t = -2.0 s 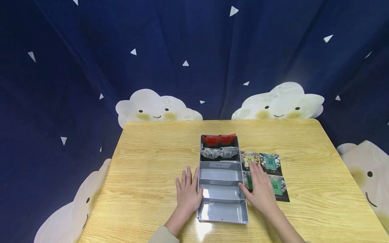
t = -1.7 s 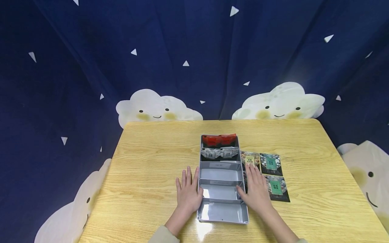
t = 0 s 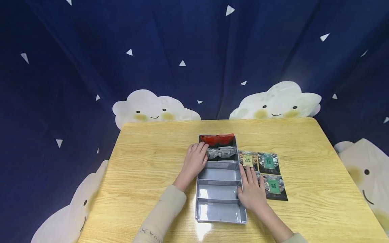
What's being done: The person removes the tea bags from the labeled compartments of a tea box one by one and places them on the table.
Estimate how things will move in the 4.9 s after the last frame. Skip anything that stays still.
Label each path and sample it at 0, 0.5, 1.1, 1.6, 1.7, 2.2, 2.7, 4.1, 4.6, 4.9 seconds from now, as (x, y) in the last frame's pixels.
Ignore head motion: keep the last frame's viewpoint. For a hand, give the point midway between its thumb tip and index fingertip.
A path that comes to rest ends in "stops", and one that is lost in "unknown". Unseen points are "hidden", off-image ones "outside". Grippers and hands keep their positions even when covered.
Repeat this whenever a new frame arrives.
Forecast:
white and black tea bag: (211, 154) (211, 154) (215, 154) (215, 152) (214, 151) (200, 141) (188, 151) (190, 163) (189, 162) (183, 163)
left hand: (209, 149) (215, 150) (215, 152) (215, 148) (214, 146) (199, 137) (187, 144) (192, 154) (191, 153) (192, 149)

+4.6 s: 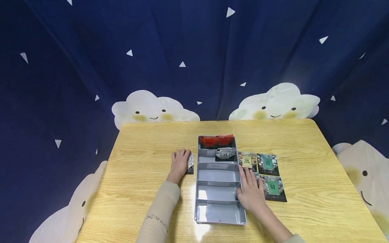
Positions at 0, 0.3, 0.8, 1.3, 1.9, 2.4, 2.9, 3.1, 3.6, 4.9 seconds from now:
white and black tea bag: (226, 155) (226, 155) (226, 155) (226, 155) (226, 155) (232, 155) (231, 156) (231, 156) (225, 150) (175, 154)
left hand: (191, 154) (191, 150) (202, 144) (219, 146) (229, 152) (232, 154) (231, 155) (231, 153) (223, 147) (173, 150)

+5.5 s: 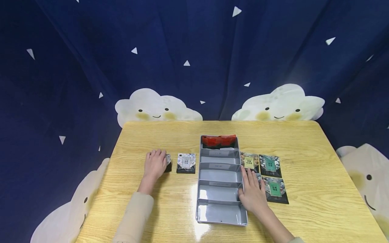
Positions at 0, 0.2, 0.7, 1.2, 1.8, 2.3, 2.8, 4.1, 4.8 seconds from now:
left hand: (167, 154) (168, 154) (171, 155) (173, 154) (174, 153) (188, 142) (207, 137) (216, 143) (209, 136)

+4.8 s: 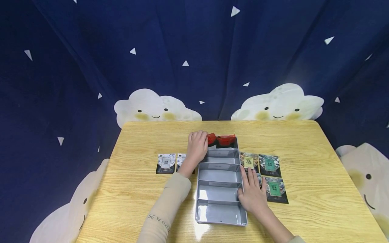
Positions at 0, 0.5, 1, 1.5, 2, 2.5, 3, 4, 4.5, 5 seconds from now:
red and black tea bag: (211, 140) (198, 142) (186, 157) (186, 176) (189, 185) (189, 186) (189, 187) (181, 184) stops
left hand: (209, 136) (195, 138) (182, 152) (185, 170) (190, 175) (190, 176) (190, 177) (206, 145) (222, 138) (229, 137)

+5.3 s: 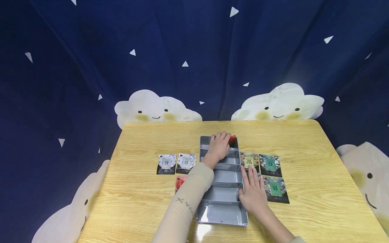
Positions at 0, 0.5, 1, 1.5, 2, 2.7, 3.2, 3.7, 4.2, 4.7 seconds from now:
red and black tea bag: (232, 141) (233, 144) (233, 144) (230, 143) (222, 142) (195, 152) (178, 166) (166, 177) (165, 187) (167, 188)
left hand: (232, 139) (232, 143) (231, 144) (228, 140) (219, 139) (193, 149) (177, 161) (165, 172) (166, 175) (167, 177)

